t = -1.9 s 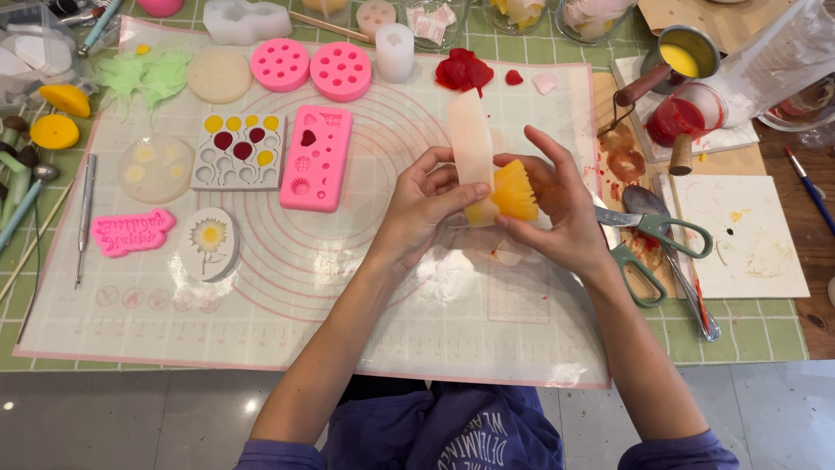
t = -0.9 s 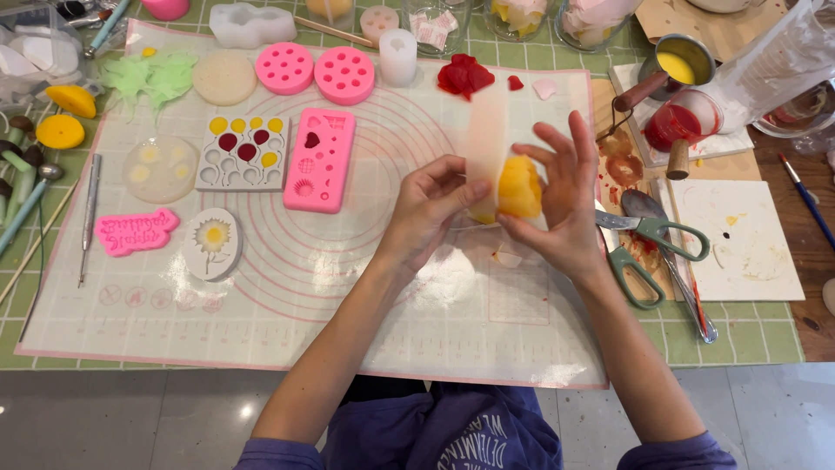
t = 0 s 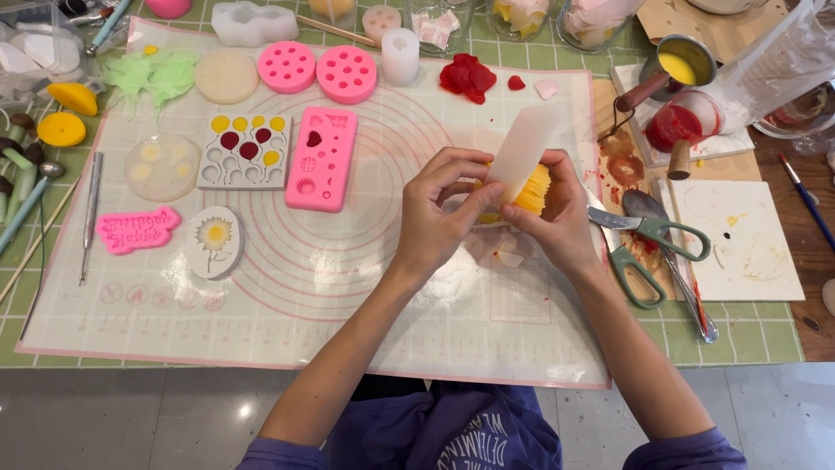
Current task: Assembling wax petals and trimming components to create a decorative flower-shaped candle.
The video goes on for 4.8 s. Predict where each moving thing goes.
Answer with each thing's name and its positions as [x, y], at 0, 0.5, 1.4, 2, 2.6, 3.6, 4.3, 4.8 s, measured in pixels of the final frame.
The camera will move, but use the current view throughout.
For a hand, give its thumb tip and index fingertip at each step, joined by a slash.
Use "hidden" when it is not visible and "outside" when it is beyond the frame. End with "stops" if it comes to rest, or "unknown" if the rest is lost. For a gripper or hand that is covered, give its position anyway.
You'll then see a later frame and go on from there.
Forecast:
yellow wax flower candle: [528, 192] [527, 196] [526, 202] [517, 211] [514, 194] [458, 177] [461, 164] [466, 164]
translucent white wax strip: [521, 154] [503, 164] [504, 199] [493, 201] [489, 190] hidden hidden hidden
left hand: [497, 188]/[498, 177] [498, 189]/[495, 162] [506, 214]/[504, 167] [502, 215]/[504, 179] [501, 204]/[494, 183] [436, 186]/[434, 167] [435, 197]/[430, 187] [437, 194]/[433, 186]
right hand: [502, 211]/[525, 161] [506, 215]/[526, 164] [502, 226]/[513, 166] [494, 240]/[512, 187] [499, 223]/[503, 166] [462, 211]/[447, 172] [458, 203]/[452, 120] [458, 193]/[458, 147]

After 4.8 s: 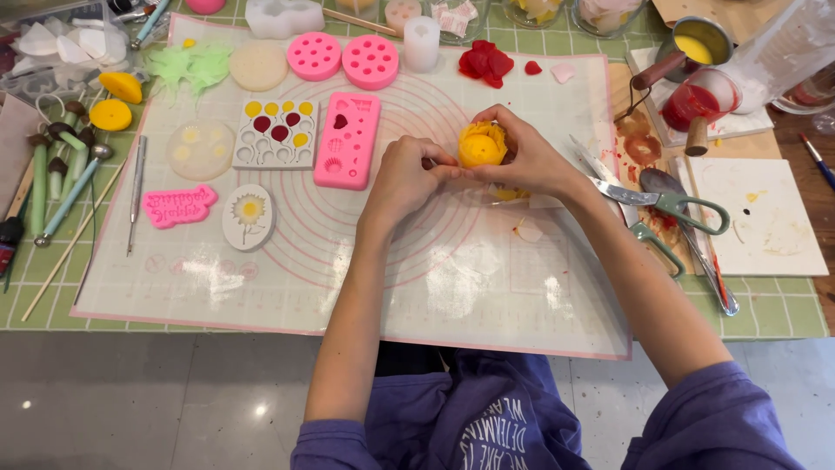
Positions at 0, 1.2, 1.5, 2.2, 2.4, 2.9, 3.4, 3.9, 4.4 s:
yellow wax flower candle: [483, 146] [487, 152] [486, 147] [455, 150] [457, 148] [458, 142] [464, 138] stops
left hand: [454, 175]/[450, 168] [465, 177]/[442, 162] [465, 179]/[447, 153] [446, 183]/[434, 153] [441, 175]/[437, 150] [440, 171]/[437, 150] [455, 179]/[442, 136] [449, 171]/[438, 127] [449, 162]/[430, 112]
right hand: [474, 175]/[474, 130] [478, 191]/[480, 134] [471, 196]/[471, 130] [458, 190]/[458, 121] [455, 188]/[457, 123] [457, 179]/[457, 109] [462, 165]/[461, 118] [457, 178]/[461, 118] [461, 166]/[462, 119]

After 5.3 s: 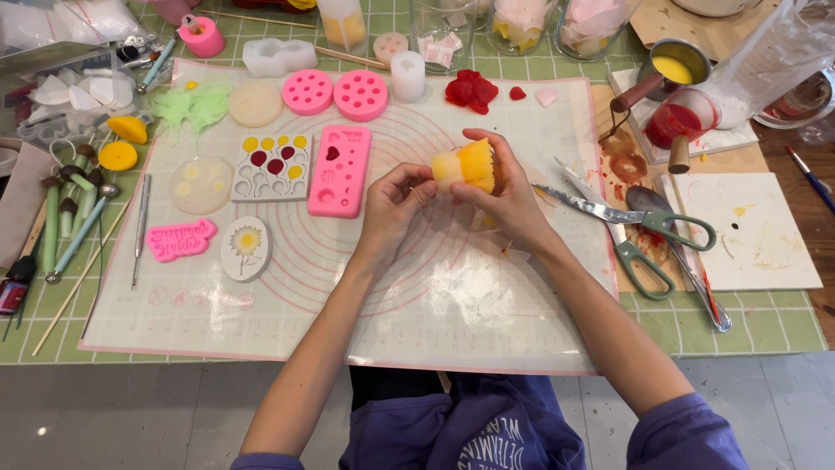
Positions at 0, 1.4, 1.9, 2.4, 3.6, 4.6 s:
yellow wax flower candle: [470, 167] [458, 172] [458, 172] [464, 175] [472, 180] [450, 162]
translucent white wax strip: [446, 171] [436, 175] [434, 173] [440, 177] [450, 182] [428, 172]
left hand: [433, 184]/[435, 176] [427, 183]/[399, 159] [425, 181]/[398, 159] [433, 189]/[401, 158] [440, 195]/[407, 168] [444, 192]/[411, 140]
right hand: [453, 191]/[465, 132] [442, 194]/[448, 151] [443, 192]/[450, 148] [453, 200]/[455, 154] [459, 200]/[458, 155] [464, 187]/[466, 161]

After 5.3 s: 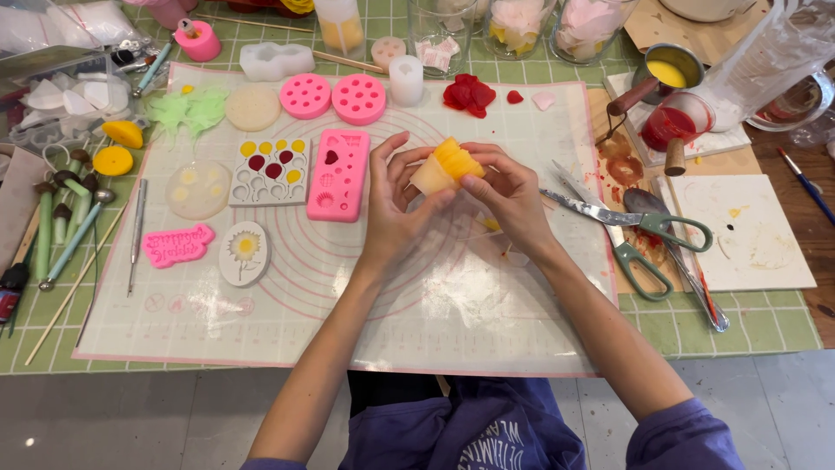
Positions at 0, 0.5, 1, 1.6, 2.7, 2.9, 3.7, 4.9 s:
yellow wax flower candle: [451, 164] [450, 151] [524, 136] [510, 158] [494, 179] [496, 174] [497, 152] [471, 149]
translucent white wax strip: [432, 179] [435, 174] [517, 159] hidden hidden hidden hidden [484, 174]
left hand: [451, 194]/[408, 137] [448, 172]/[405, 122] [519, 163]/[474, 77] [494, 184]/[474, 95] [467, 150]/[472, 108] [467, 148]/[475, 109] [497, 177]/[496, 129] [477, 168]/[463, 104]
right hand: [468, 181]/[461, 162] [475, 178]/[481, 121] [563, 123]/[518, 96] [487, 200]/[522, 103] [477, 203]/[503, 122] [480, 200]/[501, 121] [485, 192]/[522, 100] [503, 150]/[472, 137]

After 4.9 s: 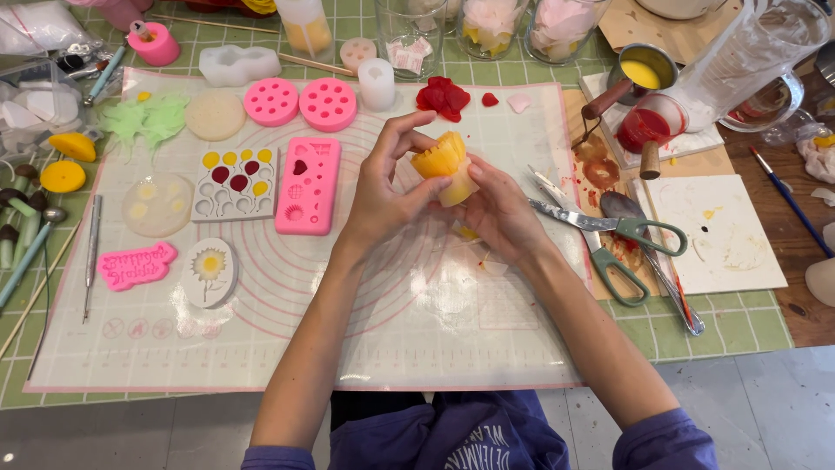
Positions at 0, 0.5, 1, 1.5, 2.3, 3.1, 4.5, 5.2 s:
translucent white wax strip: [457, 188] [465, 193] [463, 182] [474, 192] [471, 194] [460, 199] [445, 181] [442, 190]
left hand: [449, 183]/[432, 116] [457, 190]/[445, 124] [450, 186]/[428, 110] [456, 199]/[439, 118] [459, 200]/[444, 121] [458, 189]/[433, 114] [446, 163]/[412, 101] [434, 177]/[412, 106]
right hand: [476, 162]/[444, 147] [478, 173]/[459, 149] [486, 165]/[462, 139] [488, 173]/[458, 140] [479, 174]/[467, 144] [468, 180]/[458, 145] [471, 160]/[454, 133] [462, 167]/[431, 147]

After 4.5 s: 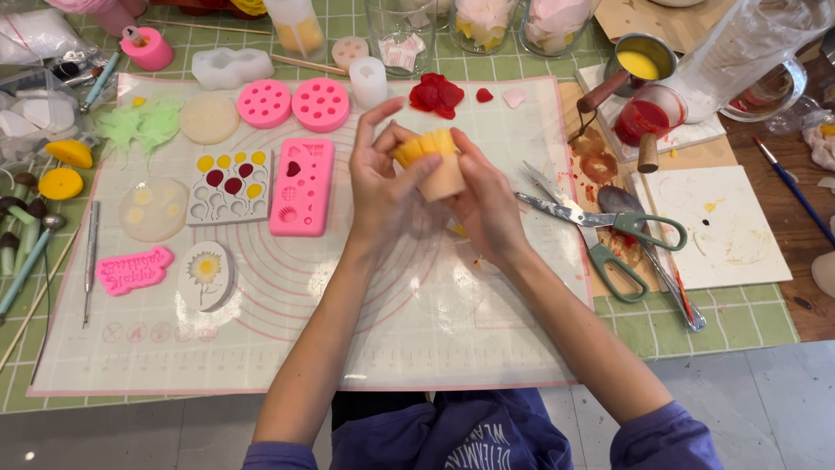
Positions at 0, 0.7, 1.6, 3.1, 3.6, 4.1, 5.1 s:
translucent white wax strip: [442, 180] [440, 190] [444, 199] [444, 183] [441, 194] [441, 195] [437, 186]
left hand: [442, 162]/[407, 101] [431, 177]/[407, 106] [442, 193]/[409, 103] [430, 174]/[417, 121] [435, 189]/[415, 108] [439, 193]/[422, 111] [424, 186]/[401, 107]
right hand: [468, 159]/[451, 132] [459, 166]/[428, 147] [463, 184]/[447, 139] [455, 172]/[454, 130] [453, 179]/[451, 139] [457, 182]/[451, 139] [463, 173]/[442, 132]

